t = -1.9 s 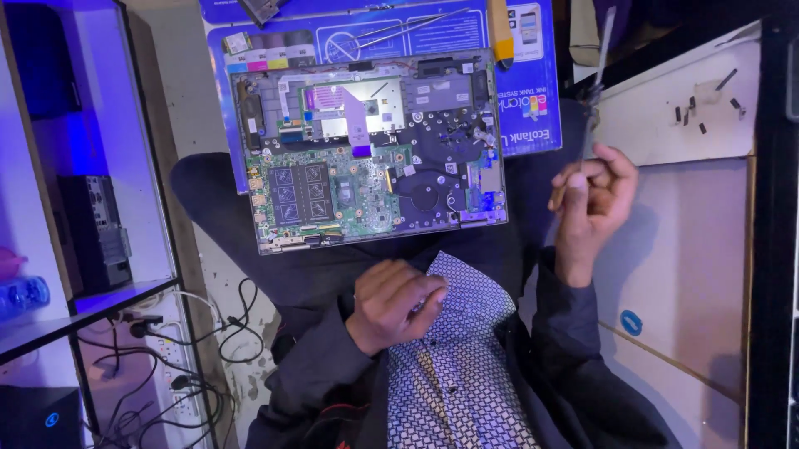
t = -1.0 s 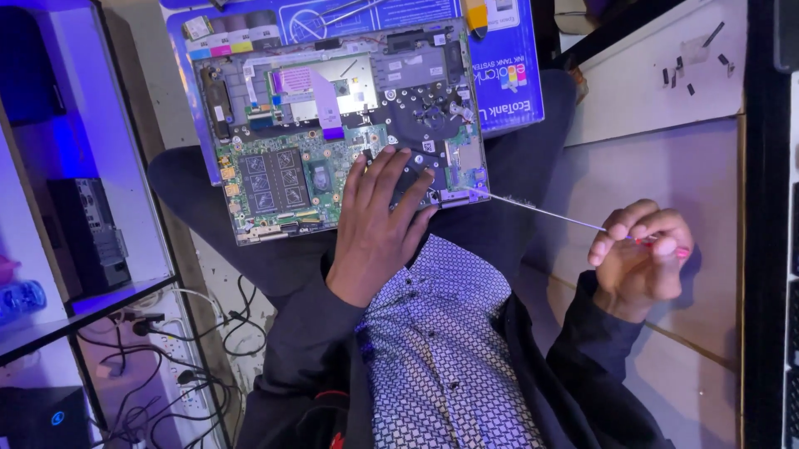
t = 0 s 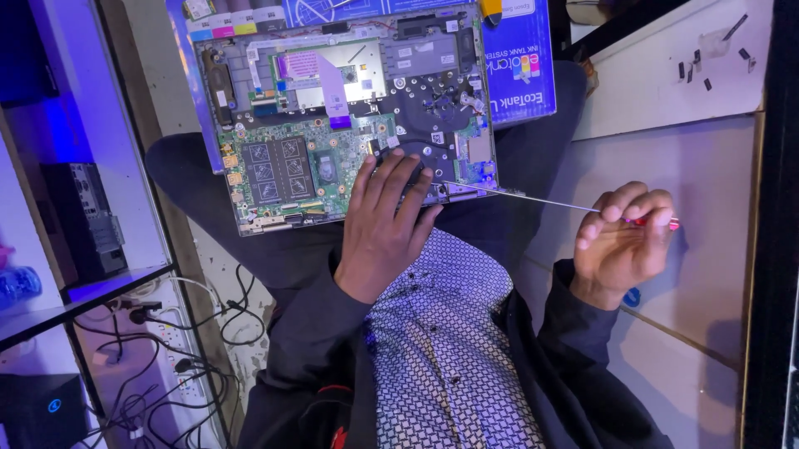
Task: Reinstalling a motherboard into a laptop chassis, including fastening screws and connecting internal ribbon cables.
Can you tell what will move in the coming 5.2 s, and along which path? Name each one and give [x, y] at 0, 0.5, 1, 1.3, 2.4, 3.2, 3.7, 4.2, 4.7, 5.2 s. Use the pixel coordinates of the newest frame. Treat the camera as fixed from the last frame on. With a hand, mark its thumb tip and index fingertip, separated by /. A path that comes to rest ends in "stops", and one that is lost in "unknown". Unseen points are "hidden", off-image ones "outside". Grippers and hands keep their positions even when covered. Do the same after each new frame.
red-handled long screwdriver: [592, 210] [618, 253] [667, 239] [609, 200] hidden hidden [543, 219] [533, 222] [522, 221] [517, 223]
small Wi-Fi card with white label: [200, 7] [200, 7] [200, 7] [200, 7] hidden outside [412, 192] [455, 148] stops
left hand: [438, 204]/[427, 170] [431, 208]/[421, 172] [113, 377]/[70, 404] [165, 339]/outside [254, 30]/[246, 9] [161, 15]/outside [393, 198]/[399, 185] [435, 176]/[441, 150] [439, 179]/[444, 159] [442, 174]/[440, 162]
right hand: [663, 210]/[635, 213] [727, 207]/[690, 178] [712, 237]/[701, 138] [650, 180]/[629, 100] unknown

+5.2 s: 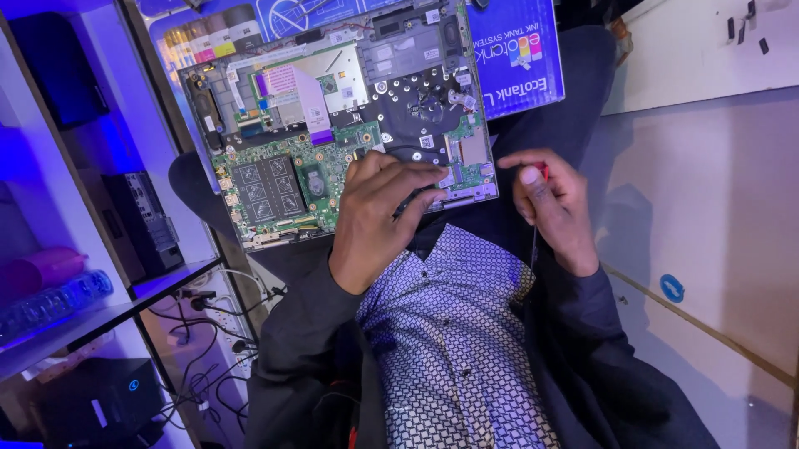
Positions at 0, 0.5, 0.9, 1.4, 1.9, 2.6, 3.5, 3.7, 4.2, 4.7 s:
red-handled long screwdriver: [536, 227] [524, 226] [516, 223] [517, 218] [514, 218] [515, 223] [580, 156] [552, 111] [572, 153] [515, 200]
left hand: [446, 189]/[444, 176] [444, 186]/[444, 174] [441, 191]/[437, 169] [439, 181]/[445, 169] [442, 180]/[441, 181] [438, 190]/[437, 171] [455, 203]/[435, 163] [451, 208]/[433, 163] [449, 208]/[431, 168] [437, 191]/[437, 175]
right hand: [528, 168]/[503, 165] [499, 174]/[492, 167] [494, 170]/[491, 173] [494, 169]/[495, 171] [494, 169]/[494, 171] [495, 171]/[494, 175] [555, 120]/[546, 116] [528, 88]/[539, 61] [527, 131]/[527, 125] [468, 192]/[462, 192]

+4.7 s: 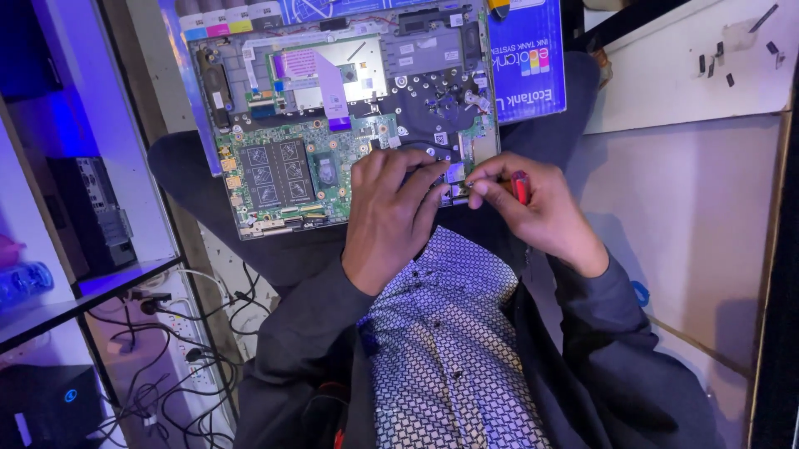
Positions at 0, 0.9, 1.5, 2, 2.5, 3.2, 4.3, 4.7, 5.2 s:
red-handled long screwdriver: [522, 195] [521, 204] [510, 207] [504, 199] [510, 193] [491, 188] stops
thin antenna wires with small metal bracket: [458, 190] [454, 193] [451, 208] [447, 214] [446, 189] [440, 171] stops
left hand: [448, 182]/[448, 166] [446, 203]/[450, 194] [448, 221]/[446, 208] [448, 220]/[450, 203] [443, 197]/[441, 182] [446, 176]/[439, 159] stops
right hand: [476, 186]/[470, 186] [467, 197]/[465, 189] [460, 210]/[461, 200] [456, 211]/[476, 187] [458, 195]/[466, 178] [458, 176]/[454, 161] stops

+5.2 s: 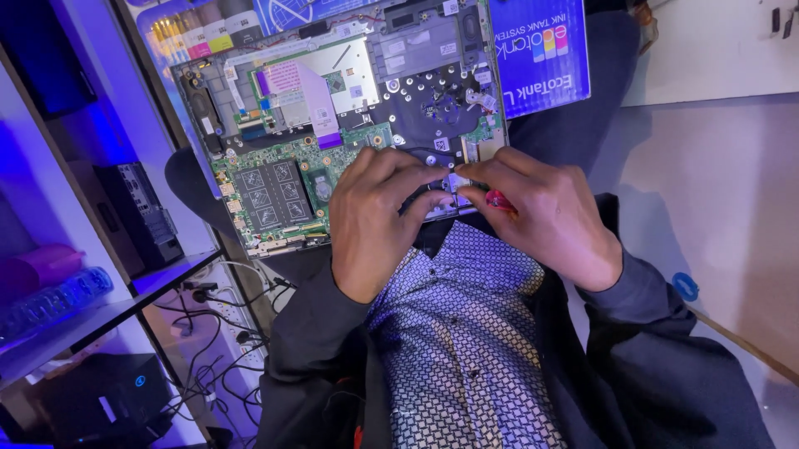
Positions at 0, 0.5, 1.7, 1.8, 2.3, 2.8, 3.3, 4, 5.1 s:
red-handled long screwdriver: [498, 201] [497, 199] [499, 201] [498, 200] [499, 201] [531, 197] [596, 200] [531, 219] [547, 192]
left hand: [451, 193]/[445, 172] [450, 191]/[446, 171] [447, 200]/[439, 177] [448, 200]/[439, 177] [451, 203]/[437, 181] [408, 195]/[398, 169] [423, 205]/[412, 178] [433, 180]/[432, 180] [439, 186]/[439, 171]
right hand: [468, 191]/[465, 179] [470, 187]/[468, 177] [478, 193]/[467, 167] [479, 195]/[468, 167] [480, 197]/[469, 168] [490, 189]/[491, 162] [545, 185]/[547, 163] [493, 192]/[484, 188] [462, 201]/[468, 185]

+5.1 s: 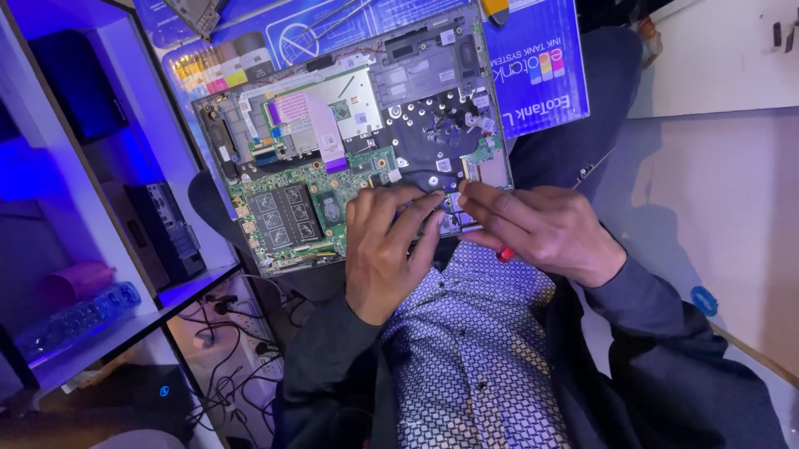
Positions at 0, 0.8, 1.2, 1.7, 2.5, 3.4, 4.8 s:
red-handled long screwdriver: [549, 212] [554, 200] [554, 197] [554, 196] [553, 194] stops
left hand: [443, 207]/[442, 192] [441, 204]/[441, 196] [436, 201]/[445, 196] [437, 208]/[438, 205] [430, 238]/[433, 242] [444, 218]/[437, 225] [430, 221]/[442, 225]

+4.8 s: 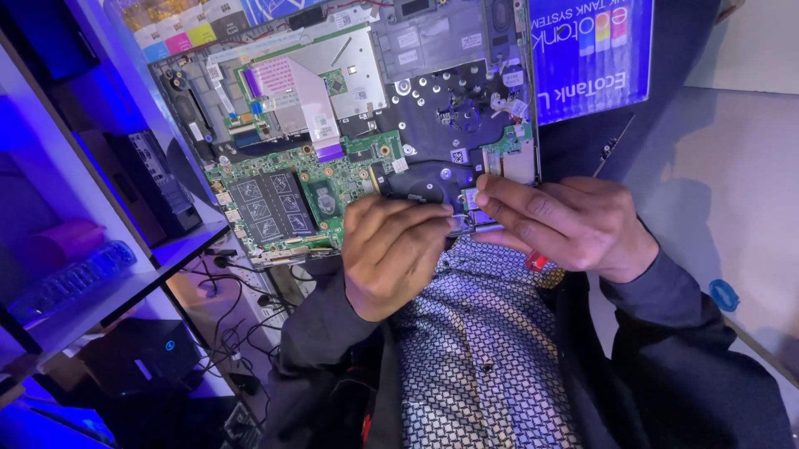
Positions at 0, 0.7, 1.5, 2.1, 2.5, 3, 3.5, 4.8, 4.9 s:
left hand: [441, 223]/[455, 225] [452, 209]/[446, 200] [459, 209]/[447, 219] [463, 205]/[456, 209] [455, 205]/[456, 191] [450, 208]/[453, 197] [454, 205]/[455, 194] [451, 202]/[456, 188] [452, 201]/[460, 182]

